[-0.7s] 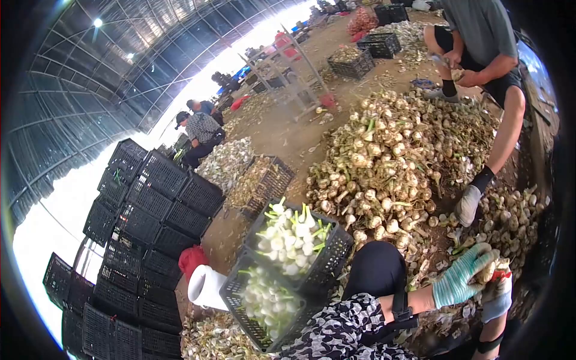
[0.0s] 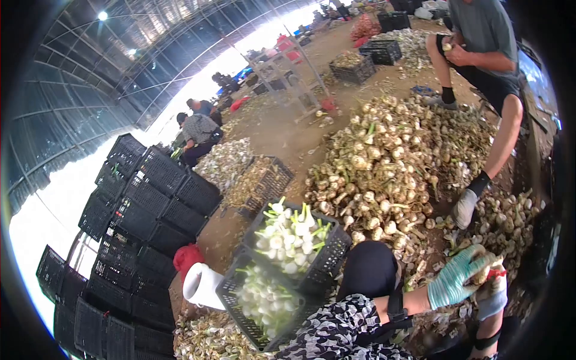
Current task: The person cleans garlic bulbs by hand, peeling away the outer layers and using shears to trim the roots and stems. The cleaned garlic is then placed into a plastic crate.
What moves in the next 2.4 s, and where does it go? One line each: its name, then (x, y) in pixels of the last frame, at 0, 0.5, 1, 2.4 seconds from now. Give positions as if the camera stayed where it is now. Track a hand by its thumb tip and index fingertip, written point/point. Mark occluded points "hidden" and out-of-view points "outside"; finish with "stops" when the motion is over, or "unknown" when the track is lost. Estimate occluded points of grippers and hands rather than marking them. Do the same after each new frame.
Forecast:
garlic bulb with green stem: (481, 272) (481, 245) (484, 252) (477, 251)
red-handled shears: (496, 273) (496, 269) (496, 266) (486, 267)
left hand: (475, 283)/(493, 253) (476, 231)/(484, 237) (482, 250)/(484, 246) (472, 231)/(482, 247)
right hand: (498, 276)/(488, 259) (497, 266)/(489, 255) (497, 256)/(493, 255) (488, 262)/(490, 257)

